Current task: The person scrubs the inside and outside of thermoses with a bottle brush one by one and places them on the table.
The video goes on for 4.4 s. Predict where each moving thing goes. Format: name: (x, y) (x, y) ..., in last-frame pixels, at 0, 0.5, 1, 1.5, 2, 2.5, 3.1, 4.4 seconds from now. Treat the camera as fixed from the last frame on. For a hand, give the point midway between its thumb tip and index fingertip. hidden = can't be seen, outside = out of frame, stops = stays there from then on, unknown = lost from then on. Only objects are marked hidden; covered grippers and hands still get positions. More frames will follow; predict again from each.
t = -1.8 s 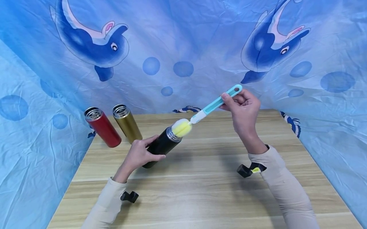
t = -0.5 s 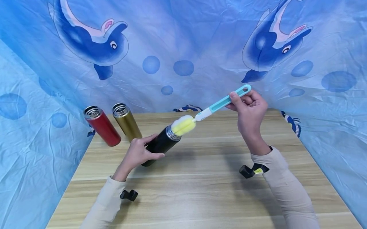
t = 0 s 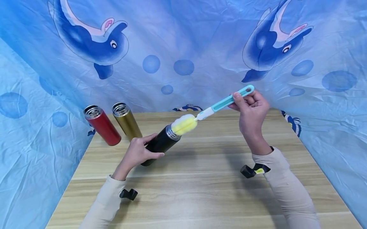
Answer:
yellow sponge bottle brush with teal handle: (209, 111) (210, 112) (218, 109) (220, 113) (212, 117) (209, 115) (206, 114) (209, 107)
right hand: (234, 92) (236, 94) (247, 93) (249, 93) (238, 96) (236, 96) (233, 95) (237, 91)

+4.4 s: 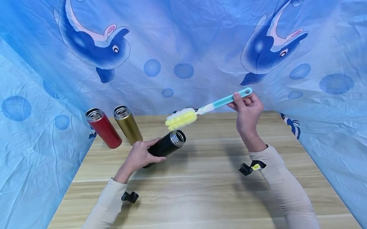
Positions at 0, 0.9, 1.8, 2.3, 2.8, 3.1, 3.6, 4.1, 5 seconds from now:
yellow sponge bottle brush with teal handle: (209, 108) (213, 110) (216, 116) (217, 116) (218, 115) (218, 114) (214, 113) (207, 114) (203, 117)
right hand: (235, 93) (237, 96) (239, 99) (241, 98) (243, 98) (244, 99) (241, 101) (234, 103) (229, 108)

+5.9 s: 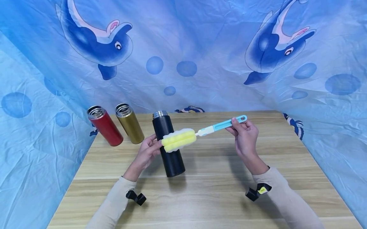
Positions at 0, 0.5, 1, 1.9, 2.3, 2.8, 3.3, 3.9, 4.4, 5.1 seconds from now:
black thermos: (168, 144) (168, 143) (167, 141) (170, 145) (171, 146) (172, 147) (172, 149) (172, 151) stops
yellow sponge bottle brush with teal handle: (206, 130) (207, 139) (209, 151) (209, 143) (210, 141) (212, 141) (213, 136) (210, 128) (208, 120) (207, 114)
left hand: (160, 138) (161, 136) (160, 135) (164, 141) (164, 141) (164, 143) (165, 145) (165, 144) (166, 146) (167, 147)
right hand: (232, 119) (232, 126) (232, 134) (233, 129) (234, 128) (237, 127) (239, 123) (237, 117) (236, 110) (236, 105)

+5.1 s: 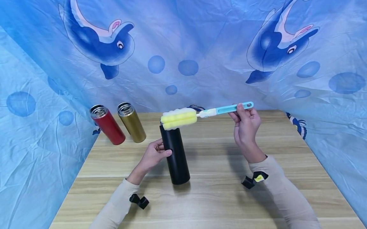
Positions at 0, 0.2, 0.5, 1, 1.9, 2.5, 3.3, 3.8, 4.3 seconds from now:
black thermos: (175, 151) (176, 151) (174, 150) (175, 149) (174, 147) (172, 145) (168, 140) (167, 138) (165, 134)
yellow sponge bottle brush with teal handle: (208, 113) (206, 115) (206, 118) (207, 121) (211, 124) (211, 133) (211, 145) (211, 151) (212, 158)
left hand: (169, 146) (170, 145) (169, 144) (168, 142) (166, 143) (165, 141) (160, 135) (160, 135) (157, 131)
right hand: (237, 104) (235, 106) (234, 109) (234, 112) (238, 116) (237, 123) (236, 132) (237, 137) (238, 142)

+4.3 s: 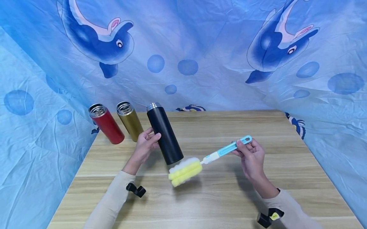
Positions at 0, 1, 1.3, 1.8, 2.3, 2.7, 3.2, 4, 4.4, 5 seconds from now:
black thermos: (165, 134) (165, 134) (164, 133) (166, 135) (165, 134) (164, 134) (164, 134) (160, 130) (160, 129) (160, 125)
yellow sponge bottle brush with teal handle: (211, 158) (211, 158) (215, 156) (207, 159) (213, 156) (211, 157) (216, 156) (229, 149) (241, 139) (253, 133)
right hand: (237, 142) (237, 147) (241, 145) (233, 148) (239, 146) (237, 147) (242, 146) (257, 142) (270, 138) (280, 135)

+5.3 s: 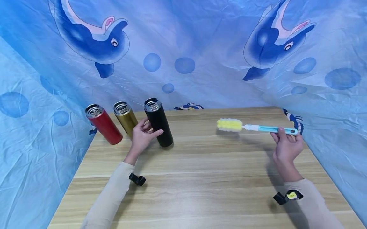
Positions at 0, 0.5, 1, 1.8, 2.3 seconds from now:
yellow sponge bottle brush with teal handle: (255, 128) (260, 122) (265, 123) (265, 127) (263, 130)
right hand: (283, 128) (288, 127) (293, 129) (291, 135) (284, 140)

